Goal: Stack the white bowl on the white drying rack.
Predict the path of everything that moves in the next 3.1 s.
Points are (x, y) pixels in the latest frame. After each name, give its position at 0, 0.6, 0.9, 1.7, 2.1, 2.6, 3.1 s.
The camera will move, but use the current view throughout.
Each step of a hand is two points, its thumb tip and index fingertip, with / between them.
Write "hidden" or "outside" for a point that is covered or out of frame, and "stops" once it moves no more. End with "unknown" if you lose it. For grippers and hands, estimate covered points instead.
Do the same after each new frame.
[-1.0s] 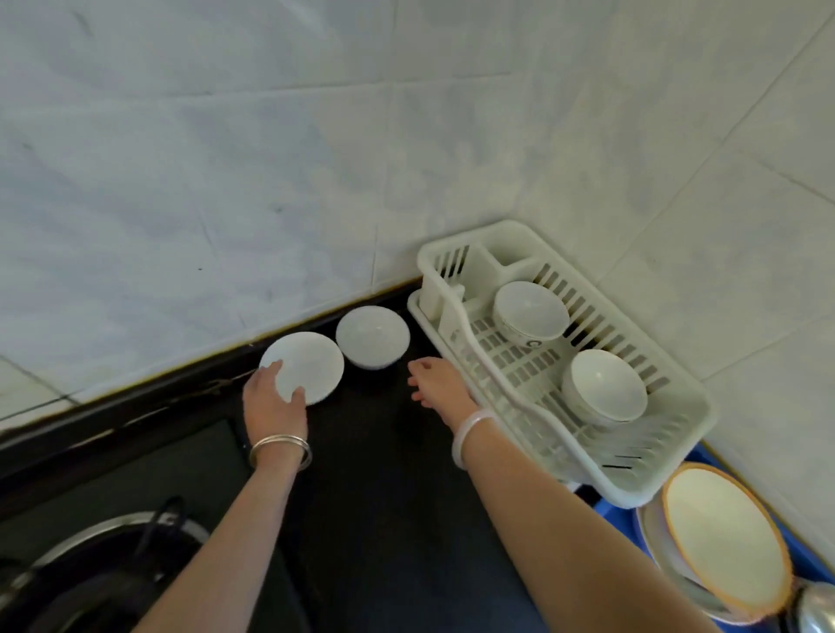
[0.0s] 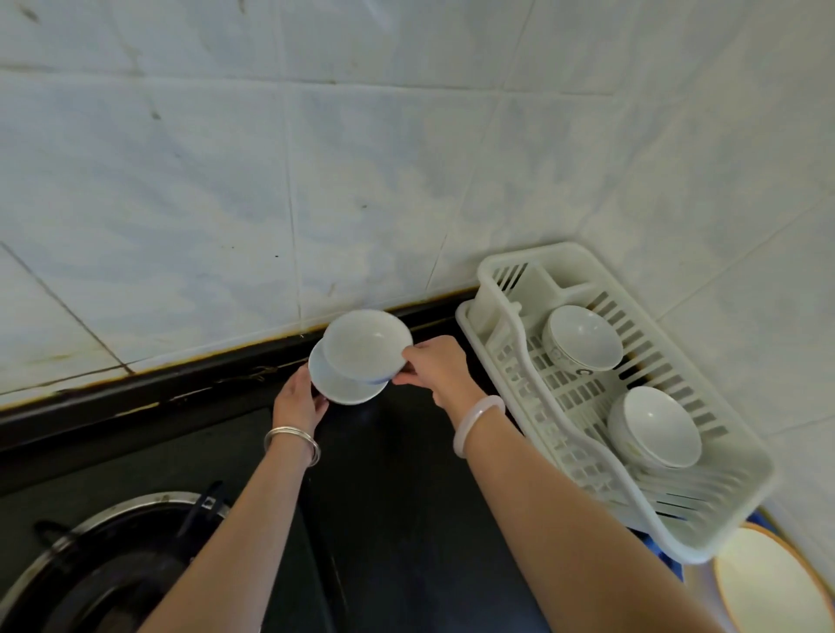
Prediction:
small white bowl: (344, 377) (354, 384) (355, 388) (587, 379) (586, 409) (577, 422) (579, 422)
small white bowl: (367, 346) (354, 358) (355, 360) (592, 349) (592, 385) (579, 400) (581, 400)
left hand: (309, 367)/(313, 361) (319, 373)/(314, 359) (321, 375)/(317, 356) (552, 344)/(554, 325) (561, 361)/(568, 358) (560, 368)/(560, 366) (567, 361)/(561, 360)
right hand: (402, 357)/(403, 356) (389, 365)/(393, 363) (386, 374)/(388, 351) (639, 361)/(633, 366) (629, 408)/(623, 414) (616, 425)/(606, 428) (634, 425)/(617, 421)

